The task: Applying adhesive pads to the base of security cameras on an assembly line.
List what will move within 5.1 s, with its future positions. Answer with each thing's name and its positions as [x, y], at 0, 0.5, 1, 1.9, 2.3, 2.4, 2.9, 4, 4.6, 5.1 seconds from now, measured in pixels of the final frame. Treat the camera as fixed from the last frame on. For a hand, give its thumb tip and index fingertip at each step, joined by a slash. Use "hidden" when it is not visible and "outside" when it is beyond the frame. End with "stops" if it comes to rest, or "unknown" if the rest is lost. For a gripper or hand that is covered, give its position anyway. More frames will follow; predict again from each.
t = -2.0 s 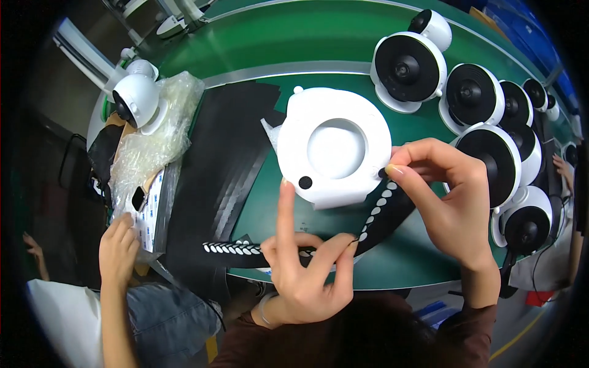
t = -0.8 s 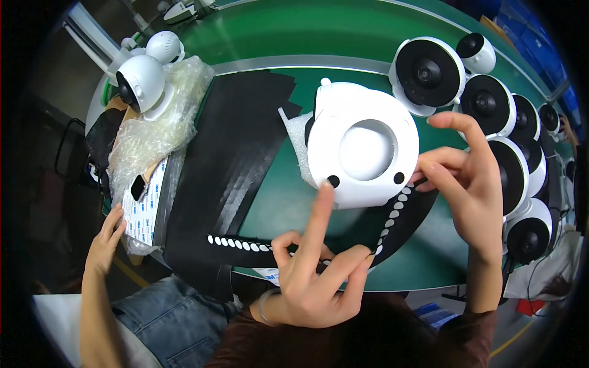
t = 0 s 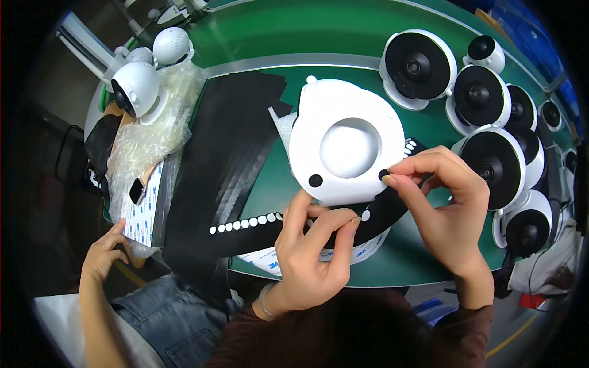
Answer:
white dome camera with ring base: [347, 141] [353, 137] [367, 148] [357, 155] [363, 153] [366, 157] [371, 160] stops
black adhesive pad sheet with 3M backing: [361, 225] [368, 229] [383, 238] [379, 244] [365, 250] [369, 250] [371, 254] [364, 291] [382, 280] [388, 276]
small round black pad: [384, 175] [393, 175] [412, 177] [405, 178] [411, 195] stops
left hand: [348, 229]/[349, 219] [358, 230]/[359, 219] [371, 234]/[376, 225] [367, 239]/[371, 230] [353, 239]/[357, 229] [357, 241]/[362, 232] [364, 244]/[368, 234] [350, 280]/[357, 272] [371, 265]/[379, 265] [375, 259]/[382, 263]
right hand: [393, 181]/[400, 172] [385, 194]/[392, 190] [412, 186]/[424, 168] [415, 180]/[421, 171] [427, 199]/[427, 194] [424, 201]/[425, 194] [425, 202]/[429, 196] [392, 280]/[391, 255] [407, 270]/[408, 264] [408, 268]/[418, 259]

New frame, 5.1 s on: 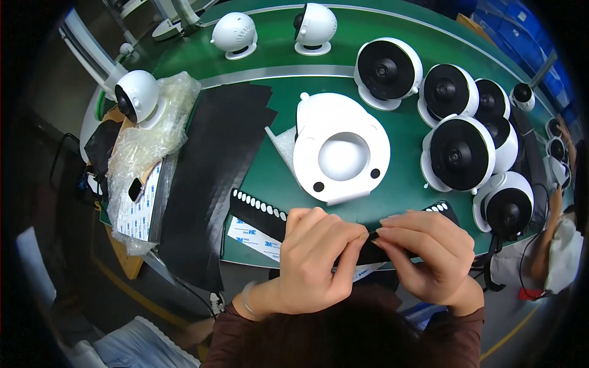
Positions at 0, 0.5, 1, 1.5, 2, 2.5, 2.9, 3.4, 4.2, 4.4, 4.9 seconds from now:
white dome camera with ring base: [341, 148] [341, 148] [339, 150] [340, 148] [341, 149] [341, 149] [341, 149] [341, 149] [348, 149] [350, 148] [356, 147]
black adhesive pad sheet with 3M backing: [366, 250] [369, 252] [354, 235] [358, 235] [354, 235] [343, 254] [347, 258] [352, 253] [332, 227] [327, 222] [324, 223]
small round black pad: [373, 236] [374, 239] [385, 135] [375, 135] stops
small round black pad: hidden hidden hidden hidden hidden hidden hidden [358, 237] [324, 145] stops
left hand: [354, 237]/[358, 238] [354, 242]/[360, 241] [341, 237]/[344, 227] [352, 240]/[352, 230] [349, 238]/[349, 228] [328, 248]/[333, 242] [343, 245]/[346, 243] [341, 238]/[343, 238] [334, 229]/[330, 221] [340, 227]/[335, 221] [343, 228]/[333, 230]
right hand: [384, 243]/[391, 230] [386, 244]/[390, 235] [398, 134]/[397, 133] [384, 132]/[388, 132] [380, 132]/[391, 131] [377, 236]/[366, 213] [373, 246]/[374, 230] [372, 239]/[374, 230] [341, 143]/[345, 134] [338, 139]/[341, 133] [337, 141]/[343, 135]

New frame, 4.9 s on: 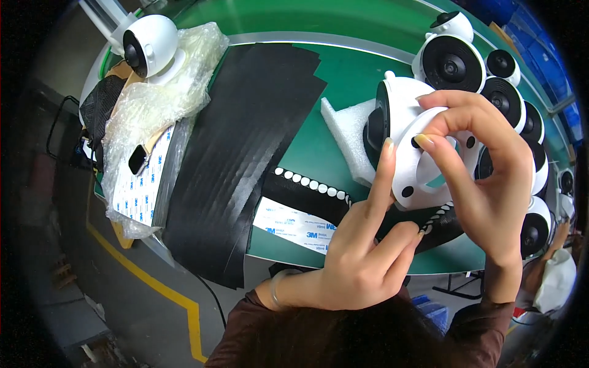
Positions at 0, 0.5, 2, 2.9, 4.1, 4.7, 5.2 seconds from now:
white dome camera with ring base: [416, 141] [430, 139] [513, 54] stops
black adhesive pad sheet with 3M backing: [387, 224] [388, 226] [332, 217] [372, 226] [430, 291] [431, 311] [319, 200]
left hand: [407, 233]/[397, 233] [402, 223]/[395, 223] [377, 234]/[374, 234] [369, 224]/[369, 223] unknown
right hand: [434, 138]/[442, 134] [422, 131]/[428, 132] [189, 55]/[179, 4] [220, 93]/[227, 64] [484, 298]/[487, 288] [512, 255]/[506, 241] [263, 315]/[256, 307]

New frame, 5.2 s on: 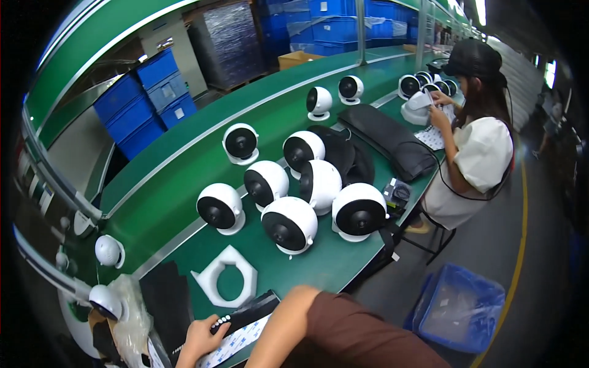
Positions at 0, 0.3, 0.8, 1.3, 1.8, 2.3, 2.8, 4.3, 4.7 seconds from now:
white dome camera with ring base: [109, 250] [109, 250] [109, 250] [109, 250] [115, 238] [183, 265] [198, 278] [188, 286] [188, 286]
left hand: [229, 326]/[219, 326] [235, 325]/[224, 327] [239, 326]/[239, 321] [250, 319]/[247, 317] [244, 324]/[242, 320] [238, 310]/[238, 311] [239, 319]/[235, 318] [235, 326]/[231, 325] [232, 333]/[229, 329]
right hand: outside outside outside [137, 254]/[123, 227] [121, 238]/[125, 201] [179, 230]/[193, 232] [182, 254]/[203, 238] [252, 307]/[248, 303] [247, 321]/[238, 317]

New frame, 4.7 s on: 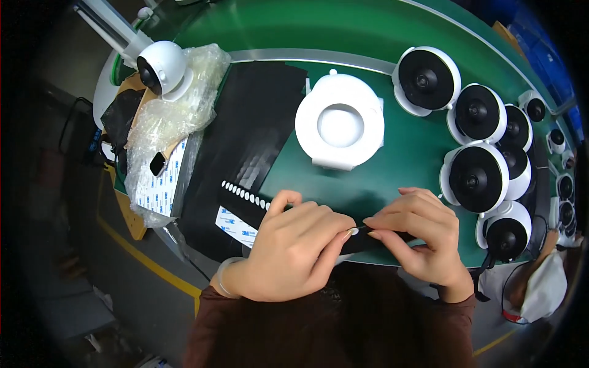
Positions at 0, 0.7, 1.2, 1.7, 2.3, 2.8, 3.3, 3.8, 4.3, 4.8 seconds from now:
white dome camera with ring base: [340, 120] [340, 120] [345, 119] [352, 123] [350, 126] stops
black adhesive pad sheet with 3M backing: [345, 239] [341, 233] [325, 216] [325, 219] [319, 223] [329, 235] [336, 233] [321, 219] [317, 218] [315, 218]
small round black pad: hidden [356, 217] [386, 119] stops
small round black pad: hidden hidden hidden hidden hidden hidden [350, 216] [382, 159] [375, 161] [377, 164]
left hand: [343, 234]/[347, 229] [334, 221]/[337, 220] [341, 212]/[340, 210] [349, 222]/[347, 216] [337, 227]/[335, 221] [341, 225]/[342, 223] [340, 218]/[342, 219] [339, 215]/[341, 209] stops
right hand: [375, 233]/[375, 224] [372, 220]/[374, 215] [393, 117]/[394, 118] [393, 122]/[397, 122] [411, 115]/[414, 93] [369, 226]/[368, 218] [364, 223]/[367, 216] [391, 160]/[393, 160] [386, 162]/[390, 160] [386, 165]/[390, 159]

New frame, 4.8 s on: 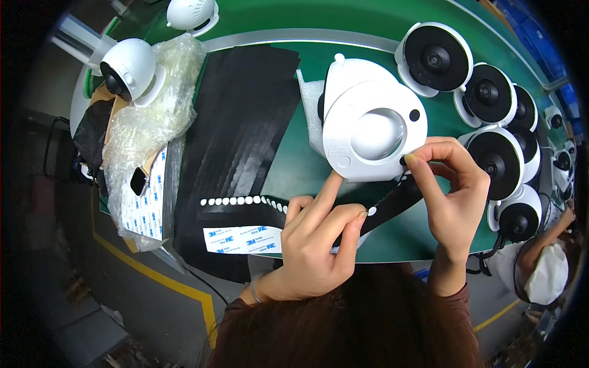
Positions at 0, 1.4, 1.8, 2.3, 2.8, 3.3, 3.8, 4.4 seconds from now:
black adhesive pad sheet with 3M backing: [331, 225] [350, 248] [344, 246] [324, 229] [324, 230] [318, 225] stops
small round black pad: hidden hidden hidden hidden [360, 113] [360, 112] [358, 114] [373, 117]
left hand: [357, 218]/[356, 215] [358, 235]/[361, 232] [356, 227]/[358, 223] [340, 209]/[342, 209] [360, 215]/[358, 214] [357, 216]/[353, 216] stops
right hand: [410, 159]/[413, 153] [389, 237]/[392, 229] [382, 230]/[387, 220] [409, 221]/[414, 214] [375, 107]/[381, 101] [377, 107]/[380, 102] [372, 115]/[381, 110] [393, 129]/[390, 112]

